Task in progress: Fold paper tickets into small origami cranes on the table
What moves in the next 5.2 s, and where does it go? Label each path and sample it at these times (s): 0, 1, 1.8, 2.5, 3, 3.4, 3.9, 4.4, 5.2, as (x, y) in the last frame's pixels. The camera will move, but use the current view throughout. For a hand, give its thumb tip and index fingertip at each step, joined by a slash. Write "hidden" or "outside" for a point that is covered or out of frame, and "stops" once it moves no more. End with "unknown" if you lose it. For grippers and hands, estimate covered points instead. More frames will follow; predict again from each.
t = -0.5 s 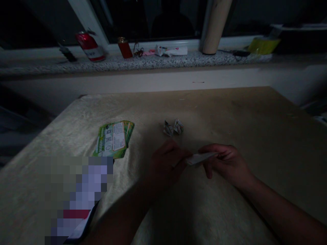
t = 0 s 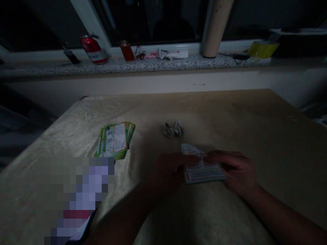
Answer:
printed paper ticket: (201, 167) (196, 149) (195, 148) (195, 148) (195, 147) (194, 148) (192, 148) stops
left hand: (190, 165)/(202, 160) (191, 155)/(186, 163) (190, 153)/(184, 161) (190, 153)/(184, 160) (190, 151)/(184, 159) (192, 155)/(181, 157) (192, 156)/(174, 156) (191, 156)/(173, 157) (189, 154)/(171, 157)
right hand: (206, 163)/(204, 163) (204, 155)/(208, 163) (201, 151)/(206, 160) (202, 152)/(207, 160) (202, 151)/(206, 160) (200, 151)/(206, 159) (198, 152)/(205, 160) (193, 159)/(193, 162) (198, 155)/(199, 162)

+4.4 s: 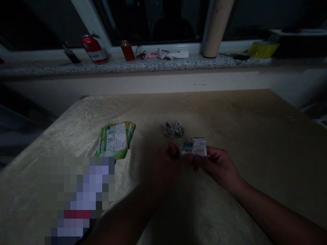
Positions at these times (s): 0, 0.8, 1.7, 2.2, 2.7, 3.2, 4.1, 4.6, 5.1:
printed paper ticket: (193, 148) (191, 146) (195, 144) (193, 150) (191, 162) (193, 167) (193, 169) (195, 162) (192, 159)
left hand: (191, 155)/(174, 157) (190, 154)/(171, 156) (190, 153)/(172, 151) (191, 157)/(181, 144) (191, 162)/(193, 158) (191, 165)/(199, 166) (195, 168)/(198, 167) (188, 163)/(191, 165) (194, 164)/(188, 143)
right hand: (194, 158)/(194, 162) (199, 155)/(199, 161) (202, 153)/(201, 157) (200, 158)/(203, 161) (205, 158)/(201, 160) (201, 162)/(199, 164) (202, 168)/(201, 168) (208, 160)/(208, 163) (207, 159)/(205, 162)

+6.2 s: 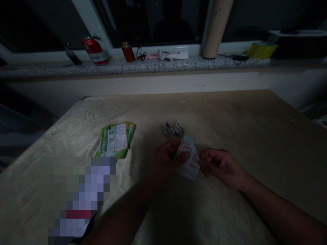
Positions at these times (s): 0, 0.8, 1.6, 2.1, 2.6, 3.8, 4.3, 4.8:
left hand: (191, 153)/(187, 146) (190, 155)/(186, 143) (185, 159)/(188, 155) (185, 159)/(188, 155) (186, 159)/(189, 155) (186, 164)/(184, 164) (184, 161)/(182, 162) (184, 161)/(181, 163)
right hand: (198, 162)/(203, 169) (196, 160)/(203, 166) (191, 158)/(192, 155) (192, 155)/(194, 151) (194, 152)/(193, 152) (195, 164)/(190, 158) (192, 166)/(190, 158) (193, 167)/(189, 158)

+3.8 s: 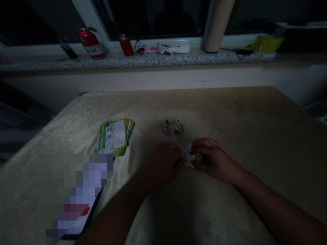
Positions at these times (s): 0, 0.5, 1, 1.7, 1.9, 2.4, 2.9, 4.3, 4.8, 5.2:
left hand: (185, 161)/(184, 162) (184, 159)/(181, 159) (183, 158)/(181, 160) (184, 158)/(180, 160) (184, 159)/(180, 160) (181, 163)/(173, 163) (177, 161)/(181, 158) (185, 162)/(187, 156) (186, 162)/(186, 153) (185, 162)/(186, 153)
right hand: (194, 162)/(189, 155) (192, 163)/(189, 155) (193, 164)/(189, 155) (195, 164)/(184, 157) (195, 164)/(183, 157) (195, 164)/(183, 158) (182, 164)/(182, 158) (196, 160)/(190, 151) (196, 163)/(191, 147) (195, 154)/(190, 143)

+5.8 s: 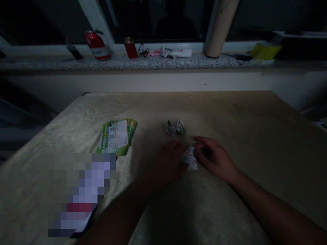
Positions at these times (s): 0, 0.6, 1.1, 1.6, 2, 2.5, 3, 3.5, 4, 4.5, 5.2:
printed paper ticket: (190, 159) (185, 148) (189, 158) (188, 162) (182, 149) (192, 155) stops
left hand: (186, 162)/(188, 153) (189, 154)/(186, 147) (193, 154)/(193, 156) (191, 159)/(196, 156) (185, 145)/(186, 145) (183, 157)/(187, 144) (187, 165)/(191, 155) (186, 160)/(189, 159) (185, 156)/(181, 156) (186, 155)/(180, 155) (189, 157)/(179, 156)
right hand: (196, 152)/(192, 139) (196, 156)/(196, 157) (198, 153)/(198, 158) (192, 165)/(190, 170) (196, 156)/(194, 152) (200, 153)/(195, 152) (195, 167)/(189, 159) (197, 163)/(191, 162) (198, 156)/(198, 159) (195, 156)/(198, 159) (202, 157)/(205, 158)

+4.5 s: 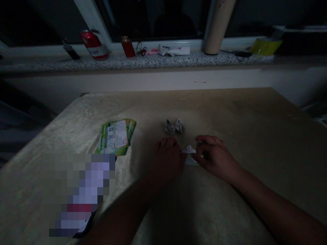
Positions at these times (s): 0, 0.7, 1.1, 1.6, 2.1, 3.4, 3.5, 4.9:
printed paper ticket: (190, 157) (192, 156) (188, 156) (192, 157) (196, 148) (193, 156) (191, 154) (189, 157)
left hand: (185, 155)/(180, 154) (189, 156)/(179, 156) (172, 153)/(169, 155) (180, 157)/(185, 156) (190, 155)/(193, 152) (187, 162)/(187, 161) (186, 160)/(187, 160) (182, 158)/(179, 161)
right hand: (195, 155)/(198, 158) (201, 156)/(205, 157) (202, 156)/(205, 156) (202, 152)/(201, 157) (204, 148)/(203, 155) (194, 167)/(189, 159) (196, 164)/(191, 161) (193, 155)/(198, 158)

